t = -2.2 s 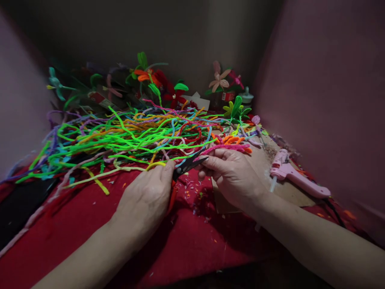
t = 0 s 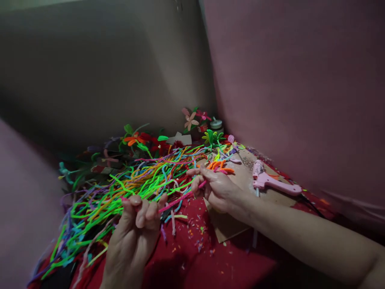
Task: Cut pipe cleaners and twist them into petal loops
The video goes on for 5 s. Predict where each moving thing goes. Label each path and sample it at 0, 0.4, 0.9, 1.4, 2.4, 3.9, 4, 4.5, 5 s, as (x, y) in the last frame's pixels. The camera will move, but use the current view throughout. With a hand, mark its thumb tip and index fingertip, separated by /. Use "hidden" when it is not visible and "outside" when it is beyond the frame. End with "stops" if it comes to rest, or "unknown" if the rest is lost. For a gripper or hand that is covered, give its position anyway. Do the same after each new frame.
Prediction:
bunch of pink pipe cleaner pieces: (183, 197) (179, 223) (172, 211) (166, 208) (166, 229) (172, 204) stops
left hand: (133, 197)/(142, 204) (141, 198)/(146, 200) (182, 215)/(183, 205) (152, 200)/(155, 202) (150, 198)/(151, 205) (182, 208)/(180, 213) (183, 208)/(181, 215) (183, 211)/(183, 212) (180, 212)/(180, 205)
right hand: (198, 163)/(190, 175) (187, 180)/(183, 193) (181, 223)/(173, 208) (176, 210)/(176, 217) (173, 239)/(174, 247) (181, 216)/(179, 226) (182, 217)/(181, 225) (177, 225)/(186, 231) (180, 226)/(183, 227)

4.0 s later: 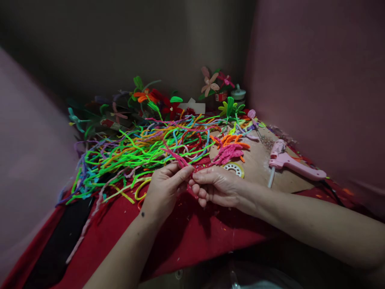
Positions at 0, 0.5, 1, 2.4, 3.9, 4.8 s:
bunch of pink pipe cleaner pieces: (184, 165) (184, 166) (185, 166) (189, 173) stops
left hand: (195, 168)/(191, 175) (195, 171)/(193, 173) (192, 171)/(191, 166) (191, 166)/(186, 159) (193, 166)/(190, 172) (186, 162)/(183, 167)
right hand: (191, 178)/(190, 184) (187, 183)/(195, 190) (190, 184)/(192, 186) (189, 187)/(195, 188) (191, 179)/(197, 188) (191, 182)/(194, 186)

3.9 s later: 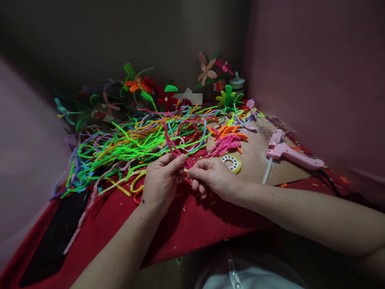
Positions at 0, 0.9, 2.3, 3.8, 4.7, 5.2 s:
bunch of pink pipe cleaner pieces: (182, 161) (181, 162) (187, 163) (196, 163) (185, 171) (188, 165)
left hand: (188, 157)/(185, 163) (180, 153)/(177, 158) (193, 160)/(188, 163) (188, 173)/(192, 174) (187, 173)/(188, 175) (185, 168)/(182, 173)
right hand: (186, 170)/(192, 179) (186, 173)/(189, 177) (191, 170)/(189, 173) (194, 175)/(199, 180) (190, 176)/(194, 182) (189, 178)/(190, 182)

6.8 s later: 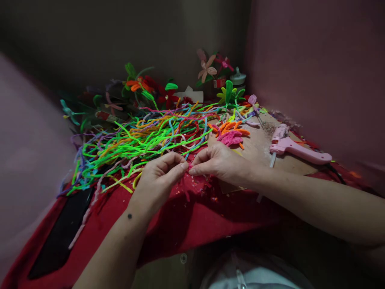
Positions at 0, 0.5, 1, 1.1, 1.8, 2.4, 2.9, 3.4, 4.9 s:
bunch of pink pipe cleaner pieces: (188, 167) (191, 170) (194, 173) (194, 173) (198, 159) stops
left hand: (189, 164)/(188, 171) (189, 163)/(188, 165) (188, 162)/(189, 166) (188, 162)/(189, 165) (202, 167)/(199, 170) (199, 167)/(194, 173) (202, 171)/(198, 173) (201, 171)/(197, 177) (203, 167)/(197, 171)
right hand: (189, 173)/(198, 177) (187, 174)/(191, 182) (190, 179)/(192, 181) (189, 178)/(192, 179) (192, 156)/(200, 156) (196, 158)/(203, 158) (192, 160)/(195, 162) (196, 151)/(200, 151) (193, 154)/(198, 159)

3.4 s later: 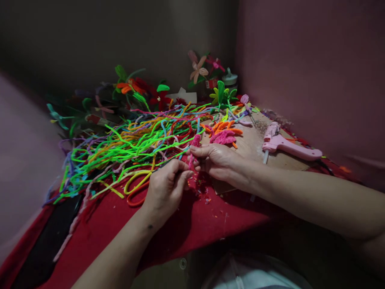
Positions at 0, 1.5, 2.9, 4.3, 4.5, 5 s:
bunch of pink pipe cleaner pieces: (193, 161) (191, 160) (189, 162) (186, 158) stops
left hand: (193, 172)/(189, 178) (195, 167)/(189, 172) (191, 168)/(190, 167) (185, 167)/(185, 164) (187, 168)/(186, 168) (185, 162)/(186, 165)
right hand: (189, 151)/(192, 151) (184, 155)/(189, 159) (190, 167)/(186, 167) (189, 163)/(191, 166) (189, 164)/(190, 165) (185, 162)/(188, 165)

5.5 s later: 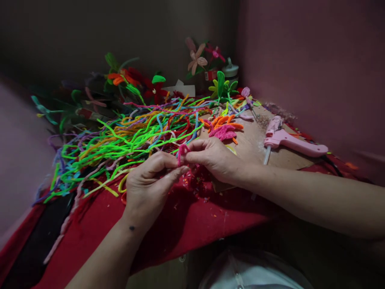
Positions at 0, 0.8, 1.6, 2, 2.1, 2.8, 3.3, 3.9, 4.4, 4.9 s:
bunch of pink pipe cleaner pieces: (183, 155) (181, 155) (185, 152) (184, 153) (183, 153) (188, 154) (186, 156) (186, 154) (186, 153) (176, 149)
left hand: (186, 168)/(181, 170) (184, 170)/(177, 172) (182, 169)/(178, 157) (182, 160)/(182, 167) (182, 160)/(181, 166) (187, 167)/(187, 168) (186, 172)/(183, 177) (184, 160)/(181, 159) (185, 163)/(183, 163) (175, 156)/(174, 157)
right hand: (182, 159)/(185, 161) (179, 158)/(182, 162) (178, 156)/(181, 156) (181, 154)/(186, 155) (181, 154)/(186, 154) (184, 154)/(187, 155) (185, 155)/(188, 156) (179, 154)/(184, 159) (182, 150)/(187, 156) (175, 156)/(186, 161)

